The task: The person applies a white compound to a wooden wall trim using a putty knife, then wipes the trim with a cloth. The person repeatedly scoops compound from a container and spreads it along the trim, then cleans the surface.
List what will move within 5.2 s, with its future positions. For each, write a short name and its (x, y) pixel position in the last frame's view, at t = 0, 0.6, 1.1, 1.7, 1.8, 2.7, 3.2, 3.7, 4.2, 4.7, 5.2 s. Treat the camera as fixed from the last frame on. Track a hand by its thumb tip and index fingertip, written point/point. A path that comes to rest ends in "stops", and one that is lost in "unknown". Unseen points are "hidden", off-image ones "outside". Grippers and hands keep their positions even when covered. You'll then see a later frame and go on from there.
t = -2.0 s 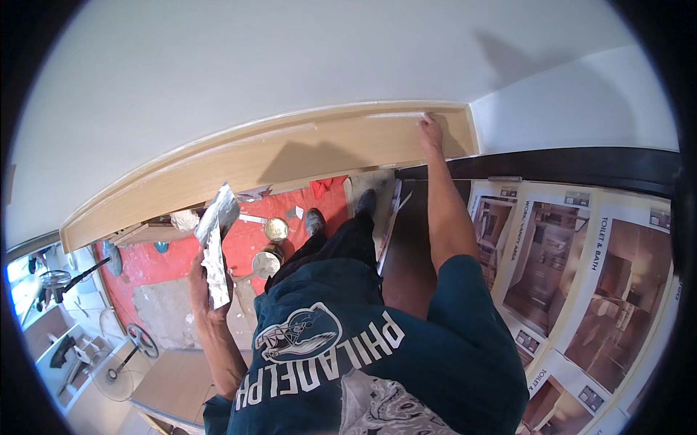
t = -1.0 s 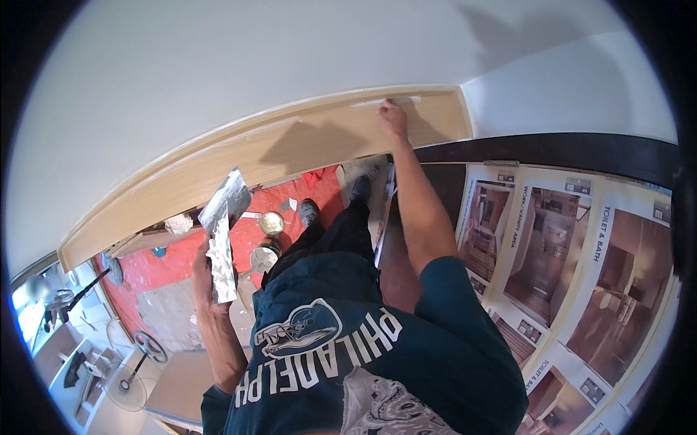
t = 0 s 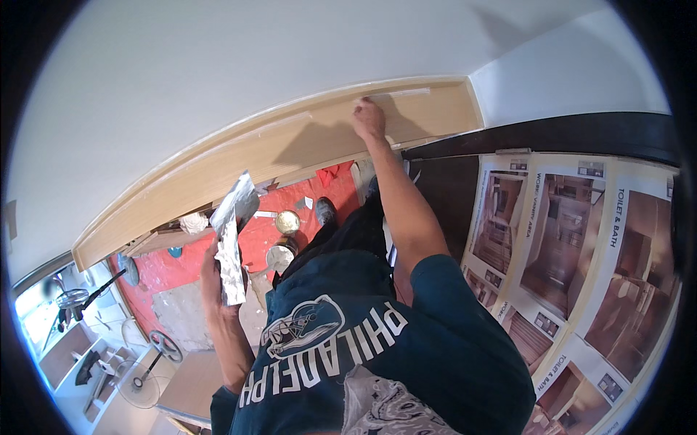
pair of metal putty scrapers with white compound: (232, 238) (220, 245) (213, 255) (212, 271) (213, 273) (232, 325) (233, 326) (310, 178) (343, 127) stops
left hand: (215, 241)/(230, 226) (208, 253)/(220, 238) (191, 260)/(208, 244) (194, 304)/(199, 285) (199, 310)/(204, 289) (251, 342)/(242, 327) (236, 343)/(232, 328) (253, 261)/(256, 260) (234, 175)/(224, 178) (245, 167)/(233, 168) (266, 234)/(260, 239)
right hand: (356, 106)/(358, 103) (408, 95)/(407, 95) (316, 114)/(324, 115) (186, 250)/(183, 249) (189, 255)/(190, 261) (244, 316)/(227, 308) (258, 326)/(245, 312) (330, 193)/(331, 181) (398, 133)/(407, 130) (419, 171)/(430, 160) (364, 178)/(365, 161)

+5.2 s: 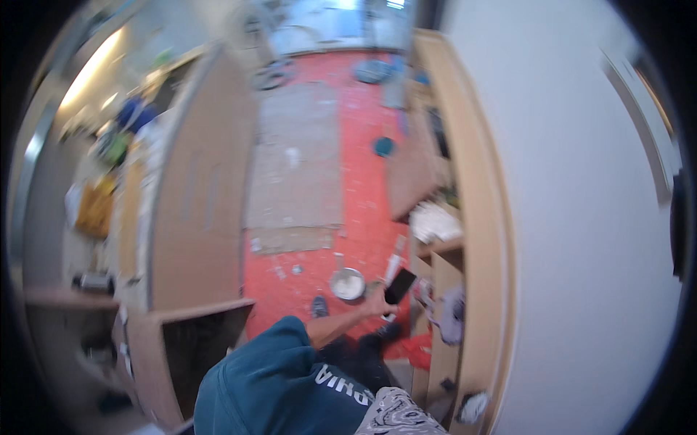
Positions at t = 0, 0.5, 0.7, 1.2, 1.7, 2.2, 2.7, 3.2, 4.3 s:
black smartphone: (400, 286) (194, 263) (144, 269) (112, 219) (91, 228) (62, 214) (66, 215) (70, 215) (60, 194)
left hand: (399, 310)/(391, 293) (196, 270)/(210, 260) (143, 274)/(156, 262) (110, 220)/(121, 212) (91, 221)/(97, 223) (61, 211)/(67, 206) (66, 214)/(70, 210) (65, 215)/(71, 211) (55, 191)/(58, 196)
right hand: (421, 410)/(432, 408) (287, 237)/(291, 218) (220, 207)/(220, 185) (198, 148)/(199, 133) (78, 159)/(73, 151) (78, 194)/(72, 194) (81, 198)/(78, 198) (78, 204)/(72, 199) (83, 148)/(84, 133)

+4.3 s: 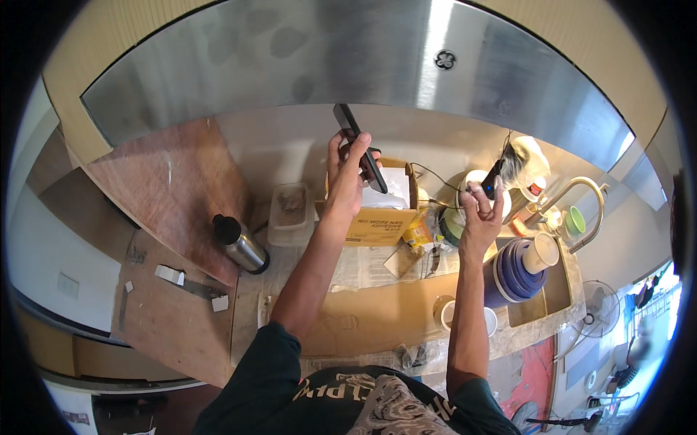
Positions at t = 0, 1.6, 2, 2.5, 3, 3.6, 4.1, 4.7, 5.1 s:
black smartphone: (360, 149) (405, 186) (416, 190) (435, 201) (436, 211) (405, 180) (405, 186) (413, 187) (413, 185)
black charging cable: (438, 185) (437, 248) (443, 249) (452, 256) (442, 270) (422, 249) stops
left hand: (364, 136)/(357, 133) (377, 146)/(394, 161) (394, 150)/(403, 173) (441, 183)/(420, 175) (446, 201)/(417, 188) (420, 185)/(389, 146) (417, 183)/(379, 152) (421, 193)/(396, 153) (424, 194)/(387, 159)
right hand: (466, 196)/(496, 180) (450, 253)/(485, 228) (456, 250)/(494, 228) (464, 258)/(503, 234) (462, 264)/(524, 251) (463, 330)/(487, 314) (451, 353)/(471, 339) (442, 358)/(459, 338) (460, 361)/(473, 340)

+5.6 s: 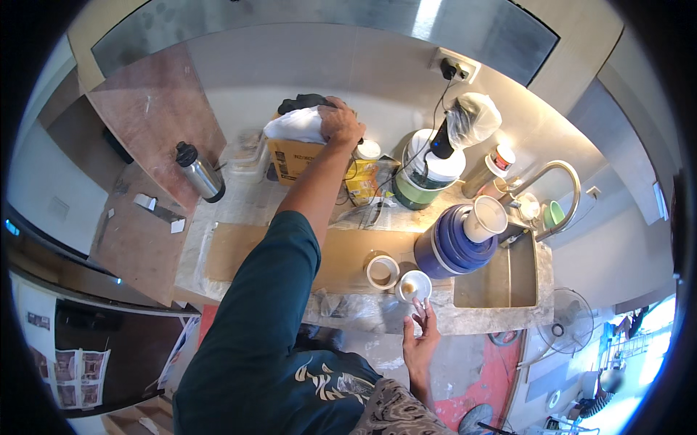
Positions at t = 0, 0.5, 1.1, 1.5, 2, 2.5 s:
dark door with taped design posters: (87, 359) (87, 359) (87, 359) (54, 351) (63, 336) hidden
left hand: (359, 125)/(327, 98) (368, 217)/(362, 191) (161, 316)/(168, 322) (180, 325)/(184, 326) (173, 331)/(176, 333) (228, 339)/(226, 345)
right hand: (409, 319)/(427, 300) (371, 309)/(375, 286) (291, 321)/(289, 299) (229, 358)/(232, 343) (211, 370)/(213, 356) (328, 401)/(346, 398)

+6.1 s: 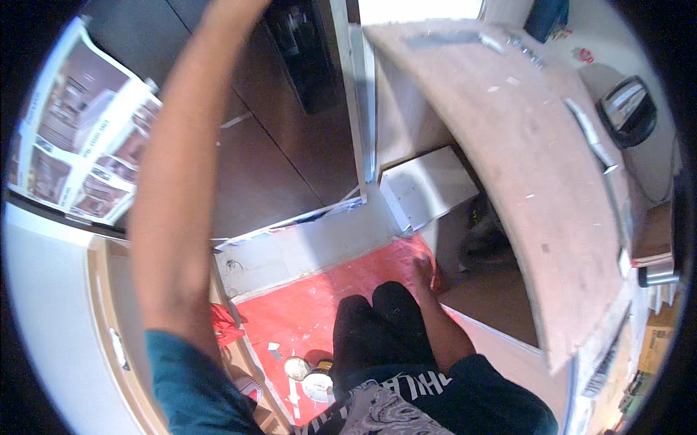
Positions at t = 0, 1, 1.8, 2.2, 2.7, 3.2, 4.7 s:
pair of metal putty scrapers with white compound: (118, 348) (118, 348) (118, 348) (118, 348) (118, 348) (127, 347) outside
left hand: outside outside (324, 280)/(312, 270) outside (247, 374)/(255, 380) (338, 378)/(356, 383) outside
right hand: (420, 262)/(428, 259) (465, 369)/(476, 338) (431, 334)/(421, 303) (244, 260)/(237, 246) (157, 298)/(147, 289) (142, 333)/(124, 320) (126, 404)/(136, 403)

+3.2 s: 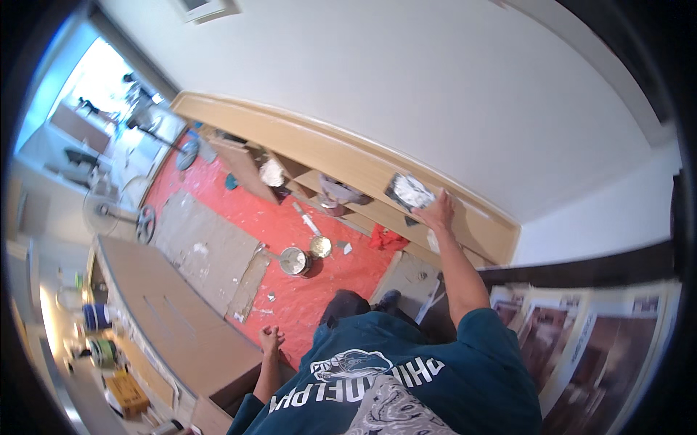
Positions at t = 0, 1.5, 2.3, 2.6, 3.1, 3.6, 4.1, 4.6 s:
pair of metal putty scrapers with white compound: (411, 192) (279, 226) (251, 250) (243, 259) (239, 259) (241, 254) (240, 254) (249, 255)
left hand: (277, 326)/(269, 326) (259, 233)/(272, 222) (237, 243)/(255, 236) (229, 246)/(244, 238) (222, 246)/(239, 240) (224, 246)/(238, 239) (225, 248)/(239, 238) (233, 246)/(249, 239)
right hand: (414, 211)/(445, 189) (325, 227)/(330, 219) (261, 243)/(252, 216) (244, 264)/(235, 242) (247, 280)/(241, 265) (266, 271)/(251, 264) (266, 275)/(247, 263) (273, 265)/(245, 258)

